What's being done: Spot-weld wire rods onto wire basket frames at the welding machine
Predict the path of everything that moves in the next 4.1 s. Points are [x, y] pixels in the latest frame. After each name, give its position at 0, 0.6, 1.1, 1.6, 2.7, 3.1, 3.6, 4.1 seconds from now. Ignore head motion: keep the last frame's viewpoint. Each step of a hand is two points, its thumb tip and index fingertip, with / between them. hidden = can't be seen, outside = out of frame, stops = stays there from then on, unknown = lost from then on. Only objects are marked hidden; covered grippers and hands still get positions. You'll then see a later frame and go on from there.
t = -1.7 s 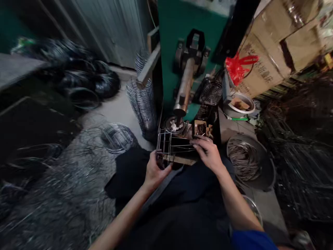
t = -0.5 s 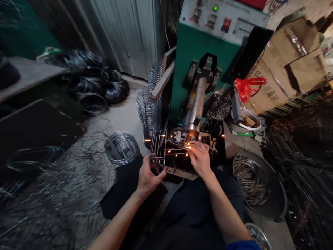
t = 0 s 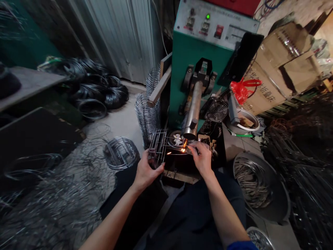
wire basket frame: [169, 148] [196, 218] [183, 204] [182, 204] [177, 167] [174, 158] [170, 154] [171, 153]
left hand: [164, 162]/[155, 150] [170, 215]/[168, 199] [172, 238]/[174, 232] [175, 232]/[176, 221] [165, 174]/[162, 169] [162, 165]/[160, 160] [159, 161]/[157, 157] [158, 156]/[157, 153]
right hand: [190, 145]/[189, 147] [255, 203]/[255, 205] outside unknown

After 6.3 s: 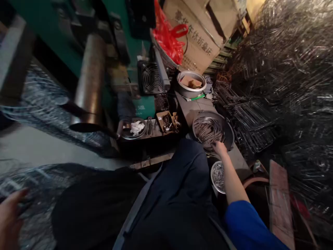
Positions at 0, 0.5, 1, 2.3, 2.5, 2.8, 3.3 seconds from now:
wire basket frame: hidden hidden [105, 170] [116, 156] [117, 150] [118, 146] [119, 143]
curved wire rod: hidden [207, 137] [217, 120] [130, 154] [128, 150] [128, 147] [129, 144]
right hand: [212, 145]/[212, 143] [201, 140]/[203, 140] [217, 125]/[214, 120] [148, 140]/[162, 144] [147, 137]/[160, 141] [147, 134]/[159, 138] [146, 131]/[160, 134]

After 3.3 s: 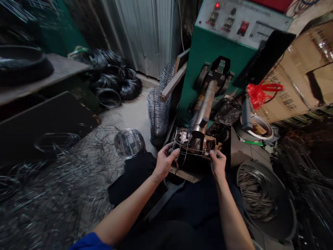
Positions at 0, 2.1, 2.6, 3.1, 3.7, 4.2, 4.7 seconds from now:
wire basket frame: [189, 148] [183, 151] [193, 162] [188, 157] [189, 154] [190, 151] [190, 150]
curved wire rod: hidden [269, 190] [214, 168] [195, 164] [194, 162] [196, 159] [196, 158]
left hand: [180, 150]/[176, 143] [183, 154]/[178, 148] [179, 164]/[175, 156] [174, 161]/[171, 155] [176, 159]/[173, 152] [178, 157]/[175, 150] [178, 154]/[175, 148]
right hand: [210, 151]/[215, 159] [266, 194]/[264, 195] [243, 165]/[238, 167] [217, 158]/[219, 168] [213, 154]/[217, 164] [214, 151]/[217, 161] [214, 150]/[217, 158]

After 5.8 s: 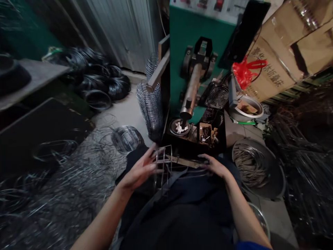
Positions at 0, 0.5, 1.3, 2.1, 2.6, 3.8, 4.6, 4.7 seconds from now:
wire basket frame: [176, 168] [180, 151] [183, 136] [183, 135] [183, 134] [185, 133] [184, 180] [185, 178]
left hand: [156, 166]/[158, 146] [171, 161]/[167, 148] [177, 149]/[171, 138] [177, 145]/[173, 134] [176, 144]/[172, 134] [178, 138]/[174, 130] [178, 156]/[179, 148] [178, 156]/[180, 147]
right hand: [200, 166]/[198, 157] [204, 147]/[205, 153] [203, 132]/[210, 138] [203, 128]/[210, 135] [202, 135]/[203, 141] [204, 131]/[205, 134] [198, 159]/[195, 153] [201, 159]/[198, 155]

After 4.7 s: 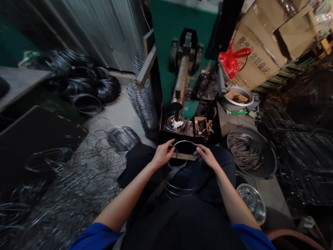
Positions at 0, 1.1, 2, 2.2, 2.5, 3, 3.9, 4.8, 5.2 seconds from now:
wire basket frame: [183, 168] [179, 160] [179, 161] [179, 160] [179, 161] [178, 159] [193, 176] [173, 139] [170, 137]
left hand: [174, 148]/[176, 140] [167, 126]/[170, 127] [167, 125]/[169, 126] [167, 125]/[169, 126] [166, 126]/[169, 126] [167, 125]/[170, 125] [180, 167]/[178, 158] [171, 155]/[161, 140] [168, 153]/[157, 138]
right hand: [197, 148]/[194, 145] [184, 126]/[183, 126] [184, 125]/[183, 125] [184, 124]/[183, 127] [184, 124]/[184, 130] [186, 127]/[188, 133] [241, 198]/[241, 201] [189, 136]/[185, 135] [185, 135]/[179, 133]

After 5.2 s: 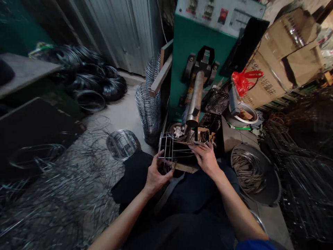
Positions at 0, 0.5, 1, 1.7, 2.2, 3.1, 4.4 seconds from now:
wire basket frame: [177, 151] [172, 144] [171, 143] [171, 156] [185, 191] [177, 163] [168, 141]
left hand: [173, 168]/[163, 151] [170, 162]/[160, 147] [170, 158]/[160, 146] [167, 174]/[158, 173] [169, 210]/[169, 197] [174, 173]/[164, 166] [166, 150]/[158, 143]
right hand: [193, 150]/[187, 148] [188, 144]/[183, 142] [188, 140]/[186, 140] [240, 172]/[239, 171] [242, 227]/[241, 226] [199, 162]/[195, 160] [186, 141]/[184, 139]

